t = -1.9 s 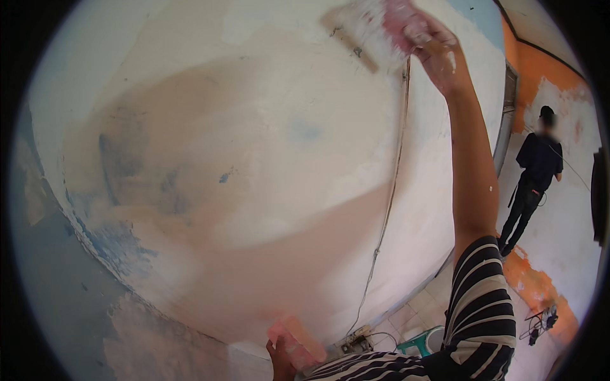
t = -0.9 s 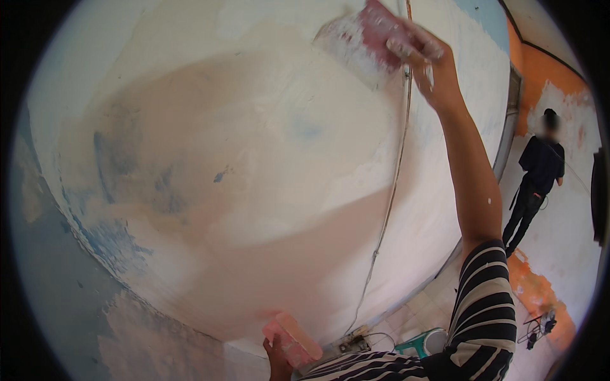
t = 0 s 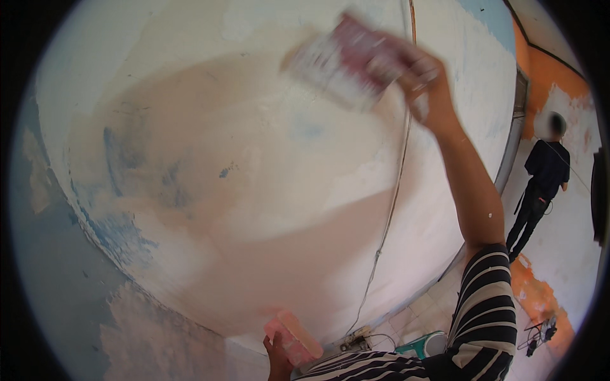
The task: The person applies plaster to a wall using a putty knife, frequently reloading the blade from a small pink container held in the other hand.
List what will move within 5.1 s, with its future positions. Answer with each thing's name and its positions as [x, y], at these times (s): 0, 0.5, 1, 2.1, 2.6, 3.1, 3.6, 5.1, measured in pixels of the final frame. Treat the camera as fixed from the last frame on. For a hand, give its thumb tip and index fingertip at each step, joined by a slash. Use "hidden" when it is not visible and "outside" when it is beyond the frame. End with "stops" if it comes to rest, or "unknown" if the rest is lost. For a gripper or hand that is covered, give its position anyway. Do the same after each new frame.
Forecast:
dark red plaster-covered putty knife: [343, 63] [355, 63] [388, 45] [385, 56] [420, 35] [404, 37] [390, 46] [413, 9]
left hand: [278, 332]/[272, 328] [278, 332]/[272, 330] [275, 332]/[278, 329] [275, 340]/[272, 336] [274, 342]/[281, 336] [278, 343]/[275, 338] [276, 341]/[274, 337] [277, 347]/[287, 337]
right hand: [386, 63]/[381, 34] [388, 73]/[385, 53] [408, 51]/[407, 38] [413, 55]/[410, 39] [442, 39]/[438, 23] [429, 38]/[425, 21] [425, 48]/[420, 27] [442, 9]/outside

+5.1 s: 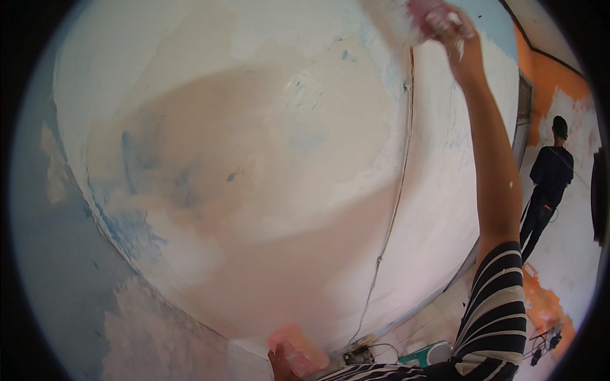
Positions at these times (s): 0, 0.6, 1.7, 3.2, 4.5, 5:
dark red plaster-covered putty knife: [405, 19] [386, 36] [286, 137] [419, 33] [369, 67] [410, 34]
small pink plastic container: [298, 350] [308, 350] [285, 360] [263, 360] [275, 357] [289, 351]
left hand: [276, 347]/[288, 339] [288, 344]/[291, 338] [268, 353]/[273, 346] [239, 355]/[252, 343] [252, 351]/[266, 339] [265, 345]/[278, 333]
right hand: [432, 17]/[431, 5] [411, 43]/[411, 28] [320, 134]/[312, 116] [429, 36]/[436, 28] [393, 71]/[393, 57] [425, 38]/[429, 26]

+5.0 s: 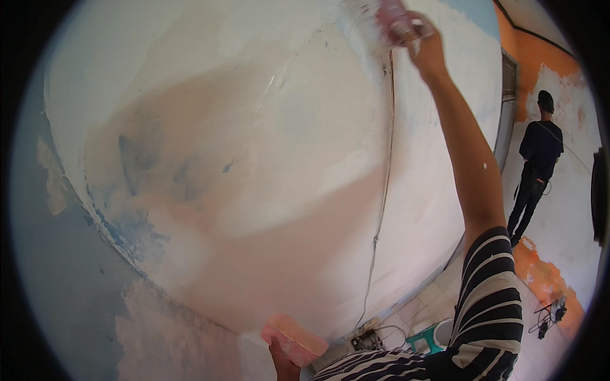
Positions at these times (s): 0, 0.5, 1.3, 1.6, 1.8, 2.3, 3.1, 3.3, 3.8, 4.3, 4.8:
dark red plaster-covered putty knife: [381, 23] [371, 31] [363, 22] [342, 36] [376, 20] [350, 31] [384, 30] [320, 64] [352, 35] [407, 31] [310, 292]
small pink plastic container: [295, 340] [301, 339] [309, 335] [307, 337] [309, 336] [311, 334] [298, 342] [300, 343] [294, 345] [293, 351] [262, 332]
left hand: [271, 337]/[282, 324] [281, 335]/[290, 324] [288, 334]/[296, 322] [288, 336]/[296, 327] [289, 337]/[300, 323] [294, 331]/[301, 322] [278, 343]/[283, 332] [281, 344]/[287, 332] [269, 346]/[278, 332] [269, 352]/[279, 337] [230, 340]/[243, 319]
right hand: [396, 26]/[400, 14] [398, 32]/[392, 20] [384, 20]/[380, 6] [368, 31]/[363, 21] [397, 17]/[392, 11] [371, 32]/[372, 23] [395, 30]/[398, 24] [344, 56]/[346, 47] [380, 35]/[382, 27] [423, 36]/[423, 34] [330, 288]/[328, 277]

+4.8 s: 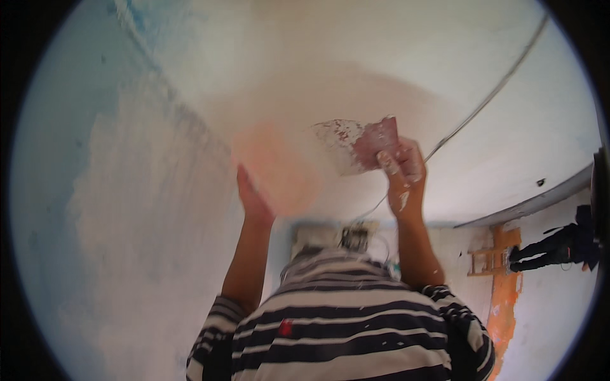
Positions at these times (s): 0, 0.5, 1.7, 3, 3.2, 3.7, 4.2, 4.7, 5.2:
dark red plaster-covered putty knife: [356, 145] [340, 176] [293, 159] [292, 170] [307, 167] [367, 140] [547, 61] hidden hidden
small pink plastic container: [276, 170] [262, 179] [281, 138] [275, 152] [301, 152] [294, 173] [286, 181] [285, 183] [303, 180]
left hand: [237, 166]/[263, 148] [211, 185]/[235, 149] [241, 154]/[265, 125] [215, 170]/[269, 119] [232, 169]/[293, 124] [240, 174]/[287, 145] [243, 173]/[280, 154] [243, 170]/[279, 156] [265, 168]/[297, 157]
right hand: [381, 153]/[385, 139] [380, 191]/[383, 181] [319, 168]/[322, 141] [319, 187]/[315, 157] [324, 178]/[327, 149] [380, 159]/[386, 153] [540, 75]/[552, 69] unknown

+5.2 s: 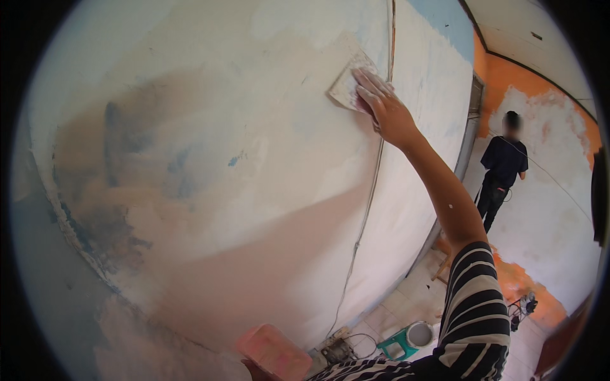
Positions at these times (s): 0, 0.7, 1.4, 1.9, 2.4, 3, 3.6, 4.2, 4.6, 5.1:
dark red plaster-covered putty knife: [353, 86] [346, 52] [370, 119] [387, 111] [391, 100] [374, 57] [383, 59] [374, 93] [310, 249] [351, 101]
small pink plastic container: [274, 352] [278, 352] [288, 350] [276, 352] [278, 355] [276, 359] stops
left hand: [239, 360]/[256, 338] [245, 347]/[264, 329] [251, 341]/[270, 329] [251, 343]/[270, 333] [250, 352]/[268, 342] [270, 363]/[275, 346] [236, 361]/[256, 341] [238, 363]/[257, 342] stops
right hand: [370, 106]/[358, 88] [357, 78]/[351, 59] [385, 137]/[375, 119] [390, 133]/[382, 113] [393, 131]/[385, 107] [388, 85]/[376, 50] [385, 79]/[378, 51] [380, 118]/[372, 93] [322, 266]/[308, 254] [361, 124]/[363, 109]

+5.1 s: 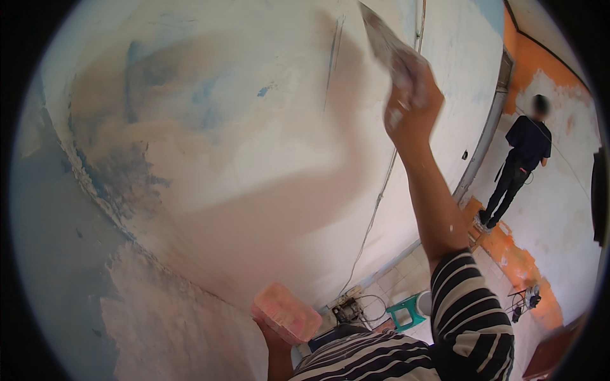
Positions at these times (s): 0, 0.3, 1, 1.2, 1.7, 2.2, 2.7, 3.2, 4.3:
dark red plaster-covered putty knife: [384, 43] [338, 196] [280, 285] [314, 270] [332, 264] [353, 237] [345, 255] [353, 265] [341, 258]
small pink plastic container: [287, 313] [264, 303] [226, 278] [224, 276] [249, 260] [281, 251] [277, 258] [268, 266] [297, 258]
left hand: [253, 318]/[272, 295] [235, 312]/[242, 284] [194, 311]/[194, 270] [188, 309]/[191, 268] [213, 297]/[212, 252] [255, 272]/[245, 240] [244, 274]/[249, 251] [232, 287]/[233, 255] [290, 273]/[240, 236]
right hand: [394, 65]/[396, 52] [365, 190]/[360, 180] [305, 301]/[296, 294] [335, 286]/[325, 281] [347, 280]/[344, 270] [365, 228]/[359, 222] [379, 277]/[363, 263] [377, 286]/[370, 270] [361, 251]/[337, 249]

